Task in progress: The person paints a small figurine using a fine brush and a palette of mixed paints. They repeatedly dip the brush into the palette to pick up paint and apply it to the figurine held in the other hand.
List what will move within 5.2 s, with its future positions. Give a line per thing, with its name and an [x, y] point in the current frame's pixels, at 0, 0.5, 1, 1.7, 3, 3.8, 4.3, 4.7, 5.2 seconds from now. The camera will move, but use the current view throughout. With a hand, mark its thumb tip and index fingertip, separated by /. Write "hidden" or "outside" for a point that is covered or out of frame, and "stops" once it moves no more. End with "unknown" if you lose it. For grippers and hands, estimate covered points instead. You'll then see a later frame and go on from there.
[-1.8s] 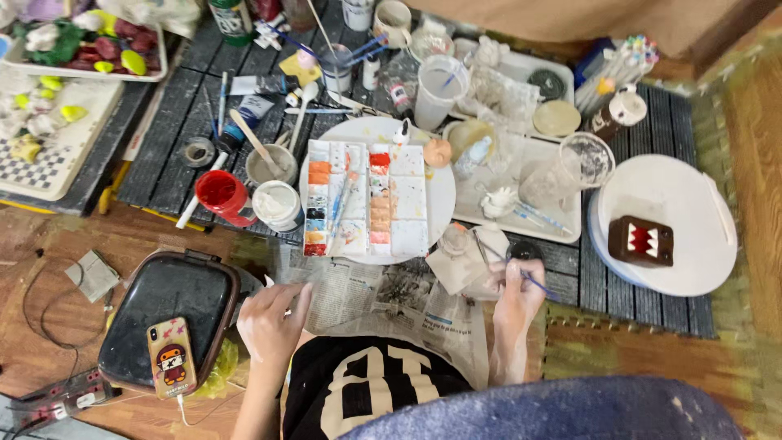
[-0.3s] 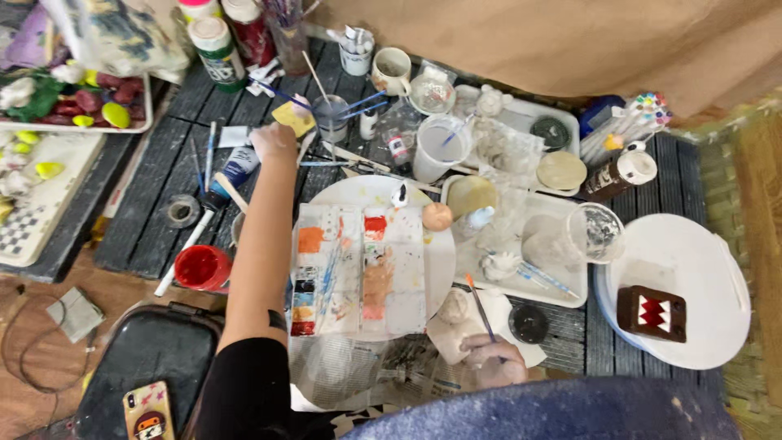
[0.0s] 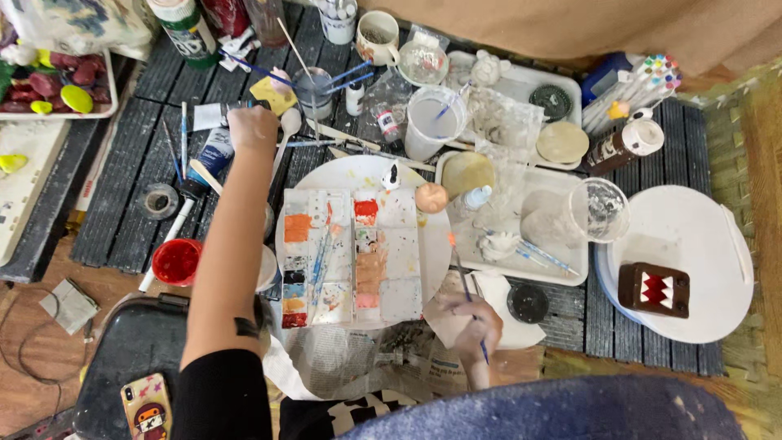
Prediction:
fine blue-handled paintbrush: [470, 303] [468, 301] [436, 260] [418, 278] [394, 264] [408, 258] [441, 242] [436, 239] [417, 262]
tiny yellow-orange figurine: hidden hidden hidden [363, 319] [352, 313] [347, 312] [279, 287] [299, 294] [349, 304]
left hand: [266, 126]/[267, 129] [256, 112]/[256, 112] [343, 277]/[338, 263] [372, 315]/[370, 310] [358, 315]/[350, 313] [347, 313]/[340, 312] [277, 279]/[289, 298] [311, 294]/[314, 293] [360, 301]/[356, 288]
right hand: [485, 331]/[458, 310] [479, 320]/[460, 310] [424, 284]/[412, 282] [385, 314]/[393, 302] [366, 299]/[389, 290] [375, 296]/[399, 291] [416, 265]/[425, 273] [413, 261]/[418, 263] [370, 294]/[404, 292]

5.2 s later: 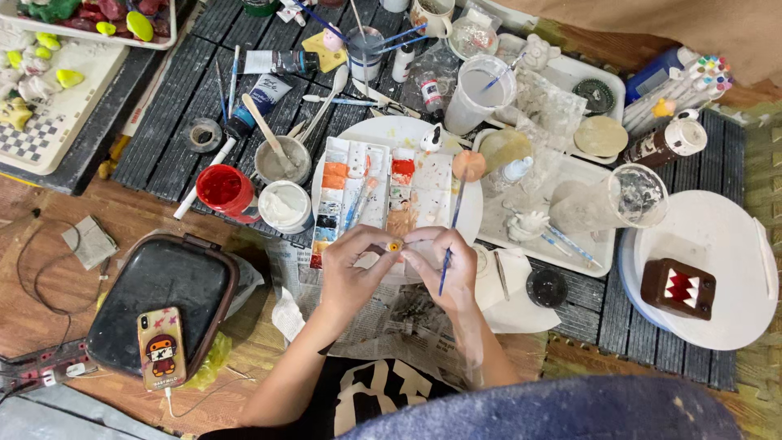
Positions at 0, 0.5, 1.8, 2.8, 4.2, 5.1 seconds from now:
fine blue-handled paintbrush: [453, 227] [455, 234] [445, 227] [469, 259] [410, 188] [387, 174]
tiny yellow-orange figurine: [392, 246] [403, 257] [402, 259] [391, 240] [296, 256] [325, 254]
left hand: [397, 252]/[396, 239] [400, 266]/[398, 247] [396, 258]/[397, 248] [366, 249]/[385, 230] [297, 264]/[293, 255] [325, 262]/[322, 254]
right hand: [404, 253]/[437, 254] [413, 257]/[444, 259] [409, 262]/[438, 254] [500, 261]/[480, 261] [421, 189]/[416, 186] [388, 179]/[385, 173]

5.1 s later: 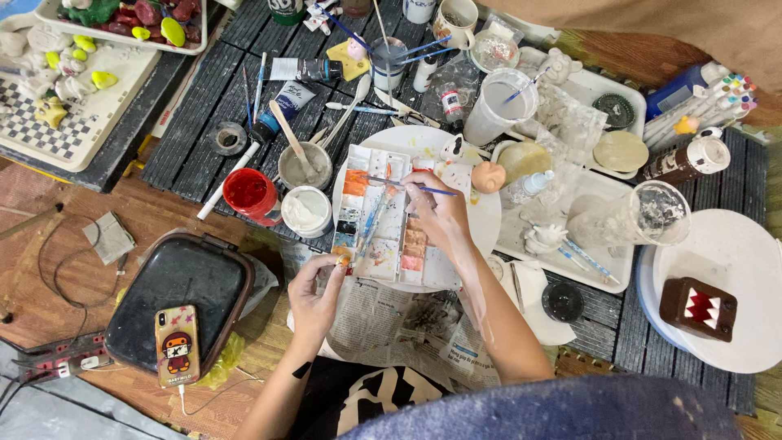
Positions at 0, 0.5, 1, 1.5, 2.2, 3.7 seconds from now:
left hand: [342, 269]/[340, 261] [344, 270]/[341, 263] [346, 269]/[344, 261] [344, 267]/[343, 258] [343, 266]/[341, 257] [332, 258]/[326, 242]

